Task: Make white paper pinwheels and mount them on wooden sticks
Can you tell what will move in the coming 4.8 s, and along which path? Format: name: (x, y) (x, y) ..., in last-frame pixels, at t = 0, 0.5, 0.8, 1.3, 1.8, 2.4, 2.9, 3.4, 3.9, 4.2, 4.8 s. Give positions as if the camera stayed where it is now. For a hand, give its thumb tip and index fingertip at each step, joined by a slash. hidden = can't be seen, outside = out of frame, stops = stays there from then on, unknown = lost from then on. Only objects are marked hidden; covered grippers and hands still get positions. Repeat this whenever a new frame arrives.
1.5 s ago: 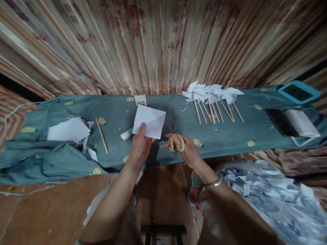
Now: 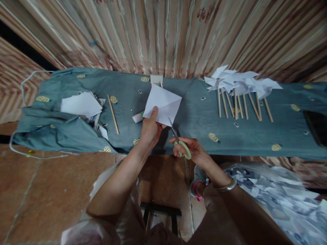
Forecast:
white paper square: (162, 105) (163, 105) (163, 106) (163, 105) (165, 108) (166, 108) (166, 109) (167, 110) stops
left hand: (158, 105)/(159, 107) (159, 105)/(159, 108) (158, 106)/(159, 107) (159, 105)/(159, 107) (161, 107)/(163, 109) (161, 108)/(163, 110) (163, 108)/(164, 113) (164, 108)/(165, 114) (165, 109)/(165, 117) stops

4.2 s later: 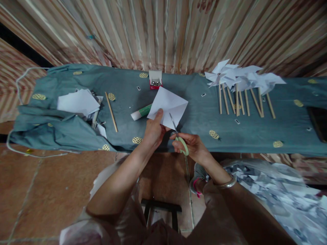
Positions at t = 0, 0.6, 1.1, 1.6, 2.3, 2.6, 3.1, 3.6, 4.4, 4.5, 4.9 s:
white paper square: (168, 108) (167, 108) (168, 108) (161, 103) (172, 111) (183, 122) (186, 124) (186, 125) (182, 115) (180, 115) (171, 106)
green-handled scissors: (177, 134) (177, 134) (177, 134) (179, 136) (207, 123) (213, 119) (211, 119) (211, 122) (203, 124) (201, 124) (191, 130)
left hand: (164, 106)/(165, 116) (164, 107)/(166, 115) (164, 106)/(165, 113) (157, 102)/(157, 104) (167, 111)/(169, 110) (181, 118)/(180, 119) (185, 120)/(180, 122) (172, 109)/(170, 114) (189, 122)/(182, 125) (185, 120)/(178, 124) (170, 112)/(170, 111)
right hand: (171, 143)/(172, 141) (170, 144)/(172, 141) (170, 145)/(171, 141) (175, 148)/(174, 144) (200, 128)/(197, 127) (203, 123)/(202, 121) (199, 130)/(200, 124) (200, 133)/(202, 125) (188, 127)/(193, 125) (187, 127)/(192, 124) (183, 133)/(181, 135)

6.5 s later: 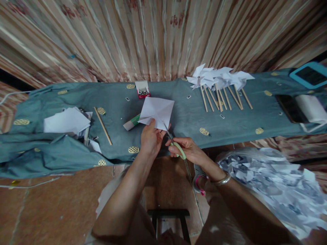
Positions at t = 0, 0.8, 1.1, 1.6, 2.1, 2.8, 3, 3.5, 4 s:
left hand: (154, 119)/(157, 113) (153, 119)/(157, 115) (154, 119)/(157, 115) (156, 120)/(158, 116) (157, 121)/(160, 116) (157, 121)/(160, 118) (158, 122)/(161, 119) stops

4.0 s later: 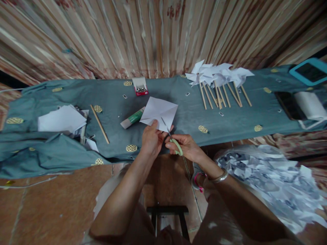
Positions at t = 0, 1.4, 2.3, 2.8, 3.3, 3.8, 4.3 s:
white paper square: (159, 113) (159, 114) (153, 110) (179, 123) (182, 126) (186, 125) (193, 117)
green-handled scissors: (171, 137) (171, 137) (182, 137) (206, 114) (205, 113) (212, 112) (224, 108)
left hand: (157, 120)/(160, 118) (159, 119)/(162, 119) (151, 116)/(153, 112) (180, 127)/(175, 128) (185, 129)/(177, 129) (184, 130)/(179, 130) (176, 126)/(175, 129)
right hand: (164, 147)/(167, 147) (164, 146)/(168, 147) (178, 143)/(177, 145) (194, 119)/(194, 116) (191, 118)/(195, 115) (197, 115)/(202, 111) (209, 110)/(213, 108)

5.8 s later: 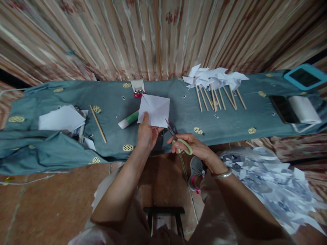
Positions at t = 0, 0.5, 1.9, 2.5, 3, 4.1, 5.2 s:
white paper square: (154, 110) (155, 111) (155, 110) (158, 112) (158, 112) (160, 114) (160, 114)
left hand: (148, 110)/(154, 108) (149, 111)/(154, 109) (148, 113)/(155, 110) (151, 112)/(158, 111) (151, 113)/(158, 112) (153, 114)/(161, 114) (154, 115)/(160, 113)

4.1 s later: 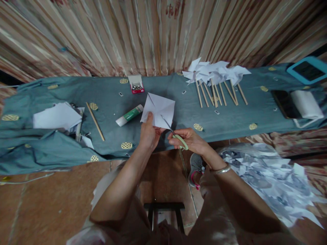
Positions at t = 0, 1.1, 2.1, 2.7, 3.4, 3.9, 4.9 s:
white paper square: (158, 110) (159, 111) (158, 111) (151, 107) (175, 123) (176, 119) (163, 113)
green-handled scissors: (173, 133) (173, 133) (173, 133) (180, 134) (204, 112) (203, 112) (186, 119)
left hand: (152, 111)/(159, 111) (152, 111)/(159, 110) (152, 111)/(159, 109) (144, 108)/(150, 104) (170, 118)/(171, 118) (156, 108)/(173, 113) (158, 114)/(161, 109)
right hand: (168, 142)/(171, 142) (167, 141)/(170, 142) (166, 144)/(170, 142) (176, 146)/(178, 145) (191, 118)/(193, 116) (191, 118)/(193, 114) (174, 122)/(178, 121)

